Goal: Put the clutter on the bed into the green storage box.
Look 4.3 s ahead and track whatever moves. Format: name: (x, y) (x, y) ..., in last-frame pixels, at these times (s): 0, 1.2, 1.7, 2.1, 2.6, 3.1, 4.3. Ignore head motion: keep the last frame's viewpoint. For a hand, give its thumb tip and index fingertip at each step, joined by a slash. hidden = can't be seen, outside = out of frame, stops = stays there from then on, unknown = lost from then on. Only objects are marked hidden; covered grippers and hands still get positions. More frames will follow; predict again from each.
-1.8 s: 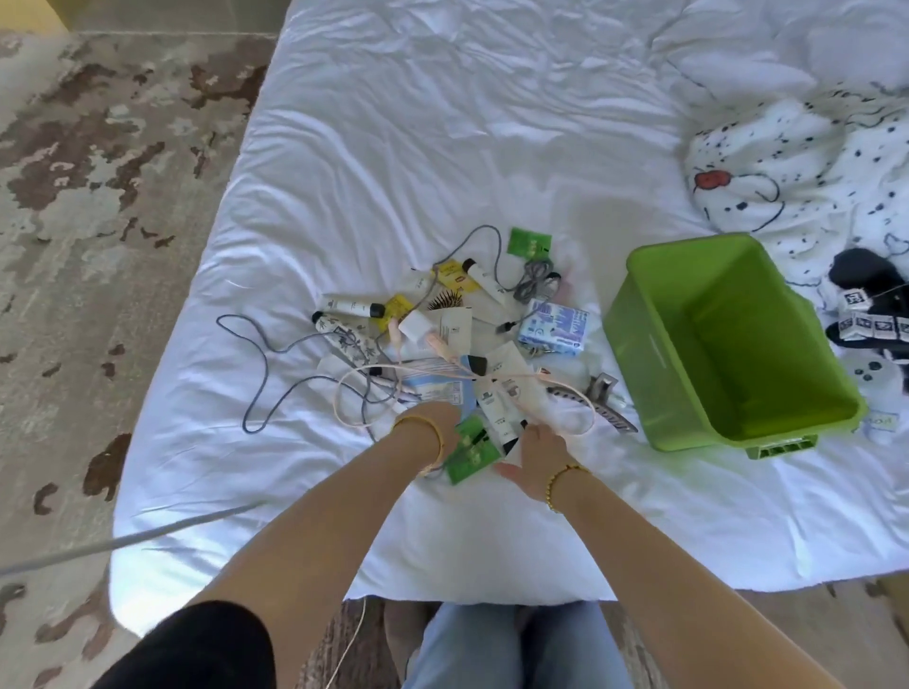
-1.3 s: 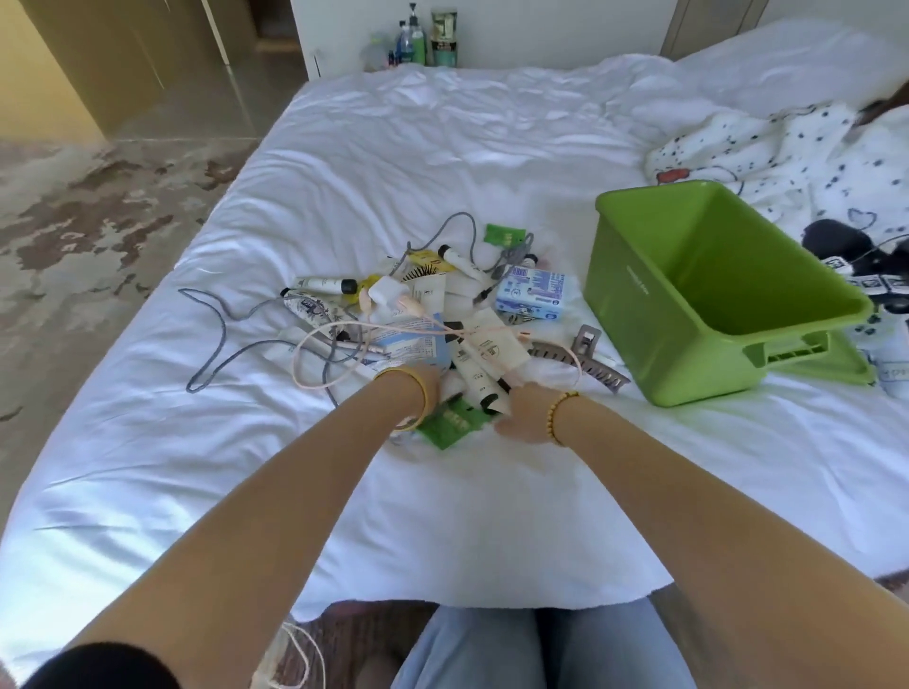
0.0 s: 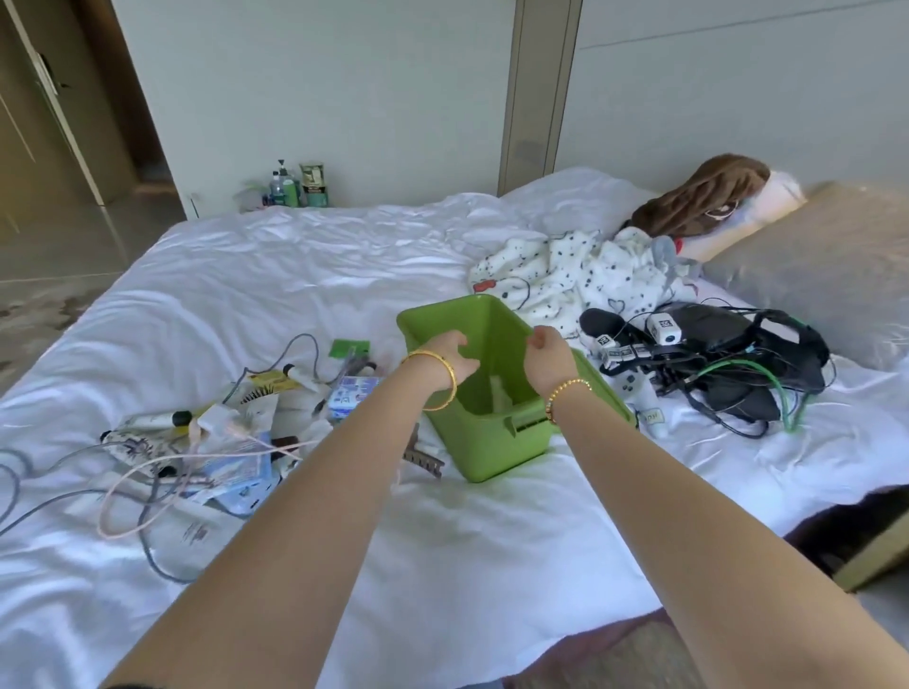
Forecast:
white tube with black cap: hidden hidden (285, 413) (403, 329) (462, 390) stops
slim white pen: hidden hidden (346, 385) (491, 346) hidden hidden hidden
brown hair claw clip: (422, 456) (422, 456) (422, 456) (422, 456) (422, 456) (422, 456) (357, 479)
left hand: (474, 360)/(459, 338) (281, 504)/(290, 498) (278, 429)/(272, 432) (361, 316)/(365, 356) (392, 408)/(385, 402) (262, 534)/(258, 505) (224, 536)/(239, 512)
right hand: (537, 348)/(534, 329) (334, 491)/(343, 495) (361, 406)/(367, 408) (503, 351)/(498, 337) (480, 392)/(468, 364) (407, 493)/(419, 447) (348, 508)/(373, 492)

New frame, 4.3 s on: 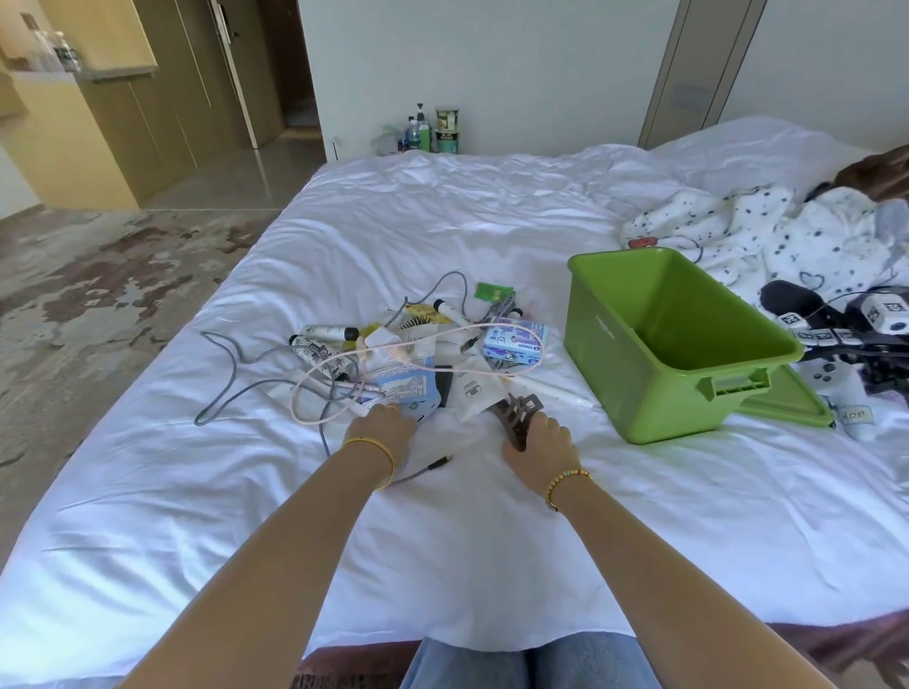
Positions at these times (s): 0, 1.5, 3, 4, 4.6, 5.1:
brown hair claw clip: (517, 415) (570, 353) (683, 364) (669, 375) (669, 375) hidden
small white and blue device: hidden (428, 319) (649, 343) (665, 354) stops
white printed sachet: (476, 391) (476, 391) (476, 391) (476, 391) (524, 335) (576, 276)
white stick with orange mark: (547, 389) (547, 389) (547, 389) (521, 381) (522, 402) (646, 269)
left hand: (397, 440)/(405, 423) (431, 318)/(410, 303) (646, 337)/(641, 318) (482, 403)/(475, 381) (460, 390)/(478, 359) (530, 285)/(540, 286)
right hand: (508, 440)/(530, 430) (554, 362)/(558, 365) (681, 346)/(682, 345) (542, 405)/(543, 384) (548, 424)/(556, 402) (644, 301)/(656, 276)

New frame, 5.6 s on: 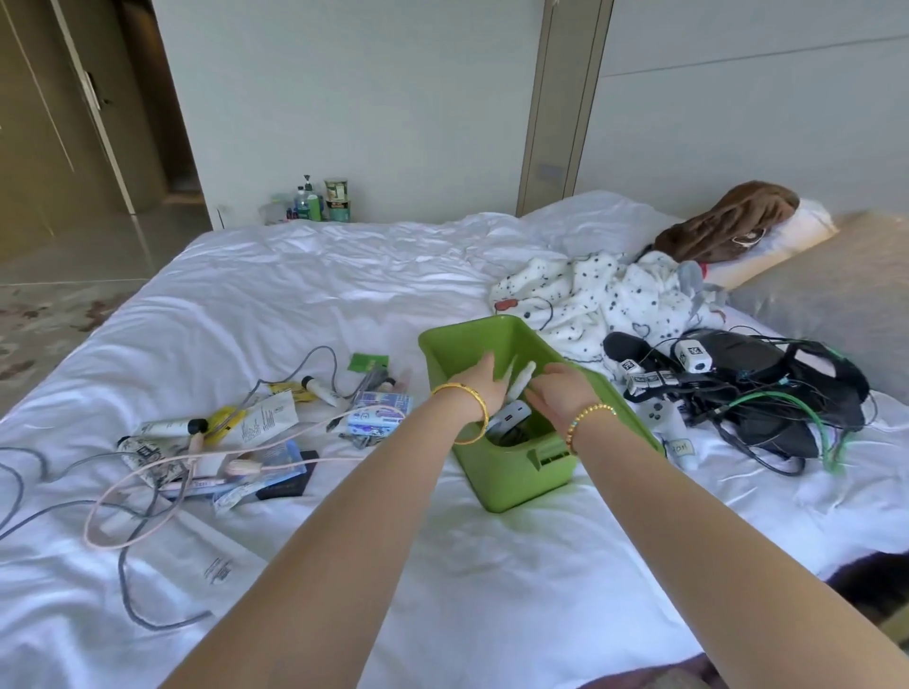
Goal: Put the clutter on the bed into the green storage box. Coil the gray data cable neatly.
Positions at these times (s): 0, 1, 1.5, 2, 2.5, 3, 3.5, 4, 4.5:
long white packet: (192, 551) (238, 565) (227, 530) hidden hidden hidden hidden hidden outside
gray data cable: (71, 507) (56, 506) (89, 504) (169, 509) (364, 524) (347, 501) (361, 493) (270, 514) (269, 549)
left hand: (500, 379)/(489, 352) (176, 530)/(191, 500) (143, 558)/(150, 567) (252, 522)/(241, 548) (293, 467)/(305, 517) (303, 590)/(299, 589) (314, 620)/outside (156, 561)/(216, 543) (139, 571)/(120, 559)
right hand: (537, 388)/(538, 380) (268, 529)/(270, 509) (273, 525)/(287, 509) (262, 552)/(245, 582) (359, 487)/(350, 542) (322, 561)/(304, 608) (341, 562)/(317, 583) outside/(155, 657) (257, 554)/(238, 591)

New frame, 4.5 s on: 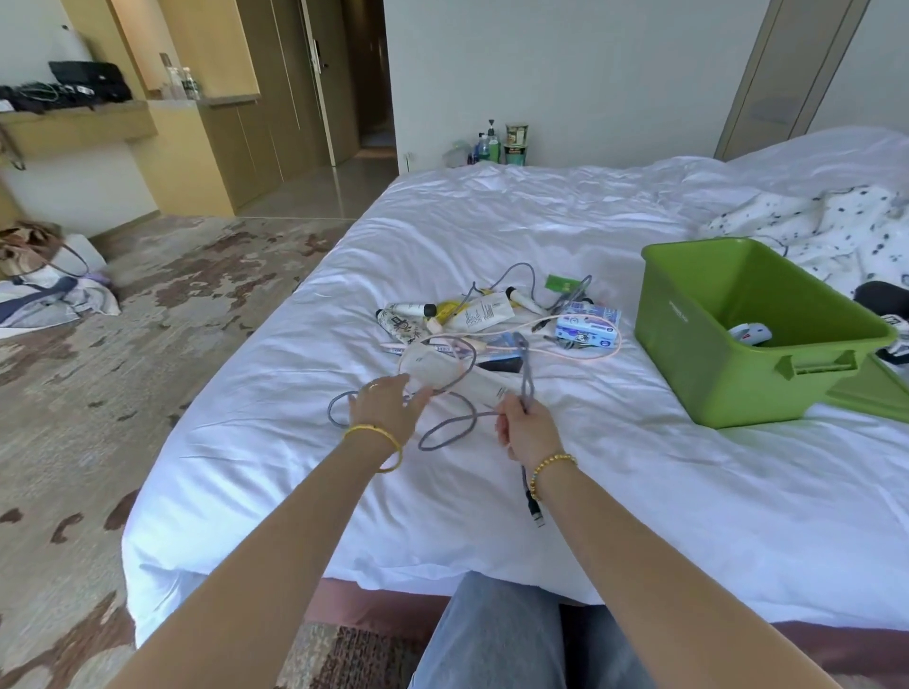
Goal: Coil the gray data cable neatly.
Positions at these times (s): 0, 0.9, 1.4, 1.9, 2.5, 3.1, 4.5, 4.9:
gray data cable: (483, 413) (524, 399) (559, 409) (575, 412) (534, 437) (575, 436) (572, 416) (546, 384)
left hand: (425, 384)/(404, 378) (495, 369)/(494, 383) (491, 366)/(478, 295) (526, 386)/(505, 437) (452, 361)/(480, 409) (497, 295)/(514, 314) (449, 385)/(439, 406) (366, 302)/(374, 295)
right hand: (508, 393)/(498, 413) (516, 340)/(496, 366) (549, 358)/(516, 347) (575, 357)/(564, 361) (512, 387)/(498, 405) (572, 395)/(553, 391) (557, 363)/(552, 399) (539, 344)/(535, 375)

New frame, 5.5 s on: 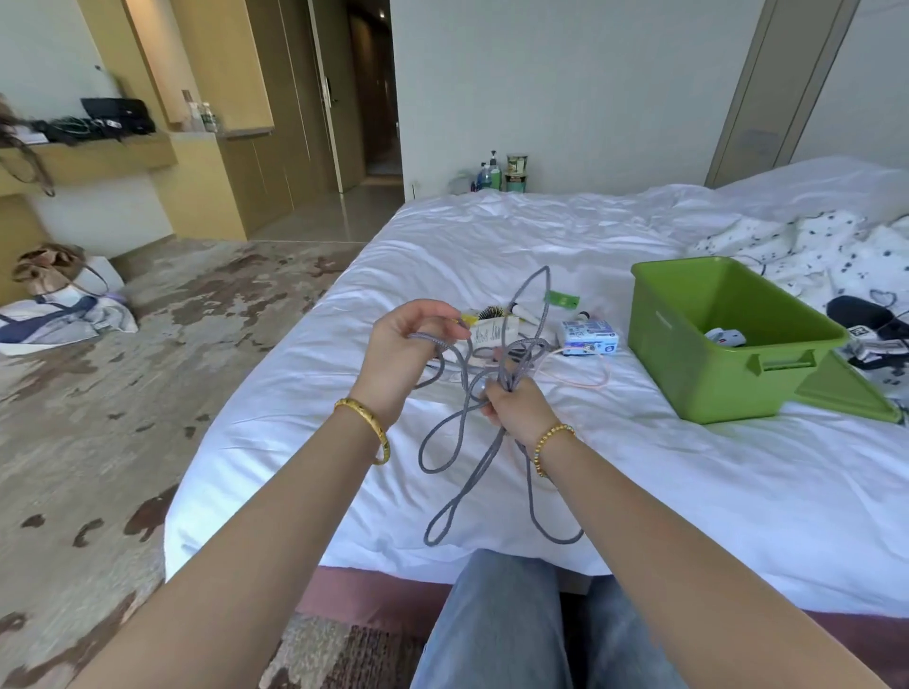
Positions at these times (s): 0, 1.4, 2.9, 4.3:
gray data cable: (490, 398) (538, 406) (584, 429) (585, 421)
left hand: (440, 329)/(461, 320) (493, 404)/(523, 373) (569, 360)/(560, 360) (563, 409)/(557, 434)
right hand: (489, 383)/(481, 378) (518, 361)/(496, 373) (606, 401)/(604, 382) (612, 363)/(601, 381)

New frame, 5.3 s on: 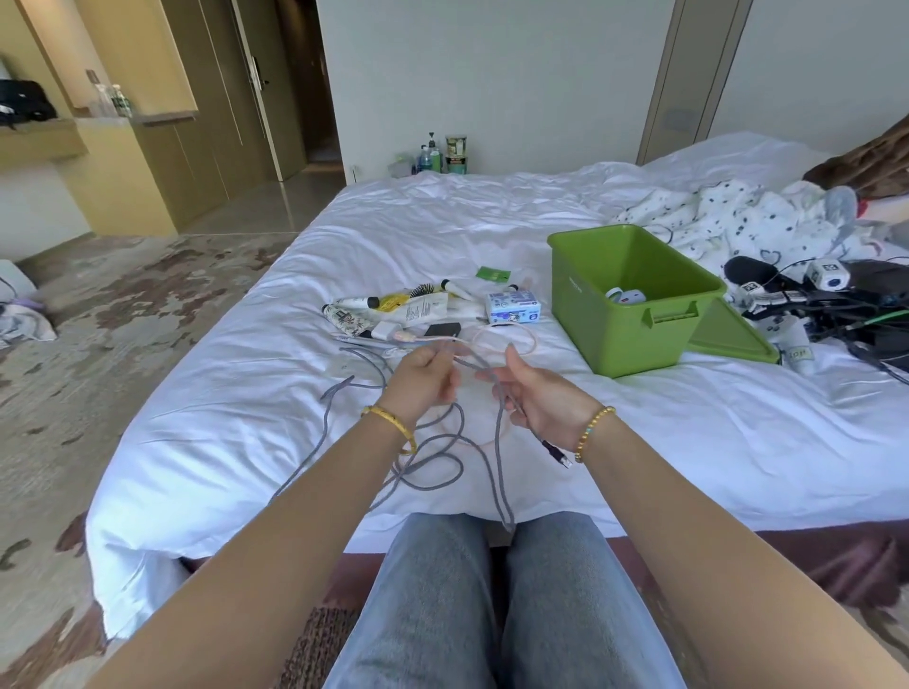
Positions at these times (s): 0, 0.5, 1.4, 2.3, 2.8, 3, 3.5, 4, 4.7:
gray data cable: (452, 426) (440, 431) (420, 428) (460, 430) (424, 445) (427, 444) (433, 480) (437, 482) (429, 491)
pink charging cable: (497, 341) (497, 341) (488, 376) (484, 402) stops
left hand: (450, 347)/(470, 357) (451, 341)/(467, 363) (482, 437)/(492, 451) (483, 427)/(495, 433) (423, 438)/(427, 420) (443, 472)/(465, 440) (497, 507)/(504, 534) (475, 508)/(485, 538) (457, 505)/(473, 515)
right hand: (501, 347)/(470, 377) (498, 369)/(489, 370) (505, 381)/(502, 391) (486, 399)/(487, 408) (475, 452)/(478, 494) (502, 466)/(508, 489) (514, 502)/(501, 508) (499, 505)/(507, 526) (488, 542)/(509, 583)

